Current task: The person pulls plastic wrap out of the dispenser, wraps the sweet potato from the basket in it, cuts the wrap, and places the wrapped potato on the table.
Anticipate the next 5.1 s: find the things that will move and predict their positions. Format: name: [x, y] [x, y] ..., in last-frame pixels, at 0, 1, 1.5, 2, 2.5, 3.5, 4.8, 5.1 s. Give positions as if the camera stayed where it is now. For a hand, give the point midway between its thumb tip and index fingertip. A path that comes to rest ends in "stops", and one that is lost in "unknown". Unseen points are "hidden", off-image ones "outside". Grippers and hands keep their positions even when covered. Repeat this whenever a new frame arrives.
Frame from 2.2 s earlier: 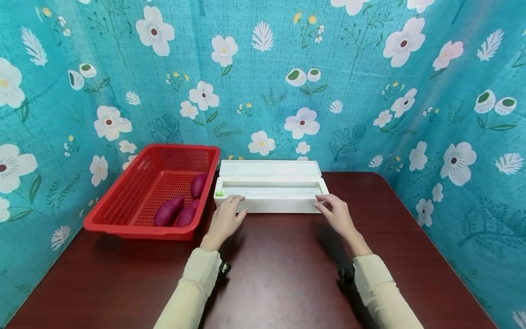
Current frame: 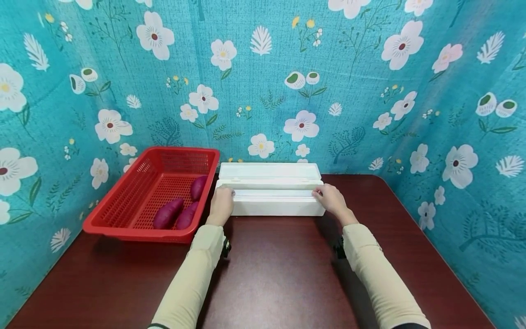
clear plastic wrap sheet: hidden hidden hidden hidden [275, 187] [275, 178] [277, 166] [276, 164]
left hand: [237, 195] [238, 193] [238, 191] [241, 192] [238, 184] [235, 167] [232, 140] [233, 135]
right hand: [318, 195] [317, 192] [318, 190] [318, 188] [319, 183] [325, 168] [331, 143] [333, 138]

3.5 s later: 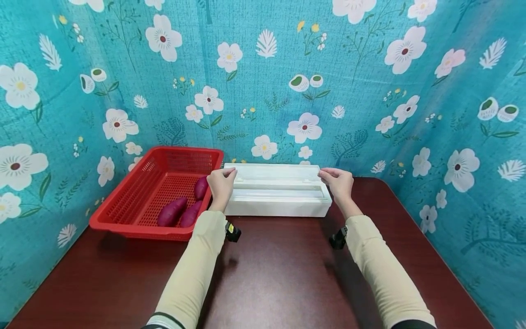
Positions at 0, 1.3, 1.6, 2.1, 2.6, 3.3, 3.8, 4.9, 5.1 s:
clear plastic wrap sheet: [278, 179] [280, 166] [280, 164] [282, 160] [282, 156] [285, 153] [288, 153] [297, 194] [295, 203]
left hand: [239, 167] [237, 140] [238, 135] [238, 129] [238, 122] [239, 114] [240, 115] [236, 191] [235, 208]
right hand: [328, 170] [334, 145] [336, 140] [340, 134] [345, 126] [355, 118] [365, 118] [390, 182] [390, 203]

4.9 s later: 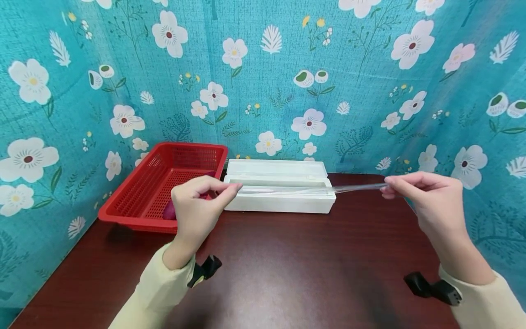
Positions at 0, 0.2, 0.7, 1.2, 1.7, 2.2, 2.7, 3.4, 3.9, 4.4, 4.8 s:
clear plastic wrap sheet: [301, 189] [299, 198] [293, 235] [285, 257] [282, 258] stops
left hand: [241, 185] [239, 202] [235, 253] [235, 286] [241, 296] [241, 301] [238, 303] [229, 291] [220, 254] [199, 212] [187, 201]
right hand: [395, 178] [395, 199] [374, 251] [347, 286] [340, 295] [334, 295] [330, 296] stops

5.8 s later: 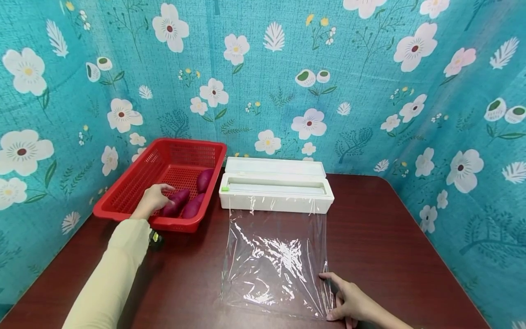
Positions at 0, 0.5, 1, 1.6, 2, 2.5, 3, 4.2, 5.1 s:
purple sweet potato: [174, 204] [174, 203] [175, 203] [174, 195] [175, 181] [187, 167] [214, 170] [273, 241] [277, 263]
left hand: [177, 197] [176, 199] [177, 201] [173, 190] [172, 178] [183, 165] [209, 167] [271, 239] [279, 259]

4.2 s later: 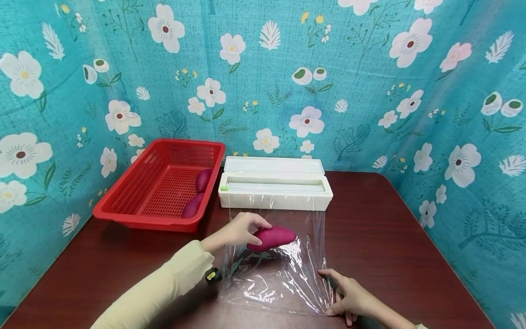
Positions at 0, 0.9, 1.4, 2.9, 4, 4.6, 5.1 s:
purple sweet potato: [271, 239] [276, 260] [275, 260] [276, 260] [276, 260] [281, 271] [279, 263]
clear plastic wrap sheet: [276, 254] [277, 251] [277, 252] [276, 249] [278, 244] [279, 241] [278, 238]
left hand: [270, 236] [278, 257] [278, 255] [232, 299] [240, 287] [237, 266] [234, 256]
right hand: [327, 293] [327, 293] [327, 293] [334, 292] [336, 290] [338, 279] [333, 267]

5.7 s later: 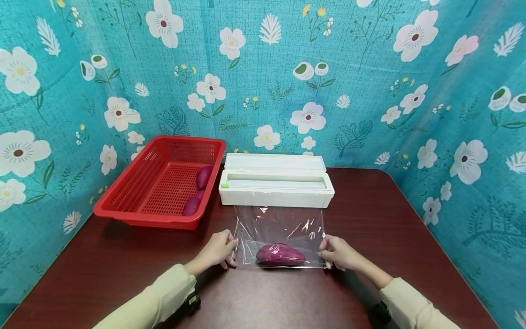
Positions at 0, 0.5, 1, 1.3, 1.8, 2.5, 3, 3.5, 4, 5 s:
purple sweet potato: [281, 255] [280, 251] [282, 250] [281, 250] [281, 250] [280, 245] [281, 244] [281, 241] [280, 232] [279, 218]
clear plastic wrap sheet: [279, 233] [281, 231] [281, 230] [280, 228] [279, 227] [280, 225] [280, 223] [279, 222] [279, 216] [279, 208]
left hand: [240, 244] [248, 246] [261, 257] [263, 254] [261, 253] [266, 240] [266, 249] [264, 246] [271, 234] [267, 215]
right hand: [325, 254] [321, 251] [310, 256] [306, 261] [306, 258] [302, 252] [303, 246] [299, 242] [297, 232] [295, 218]

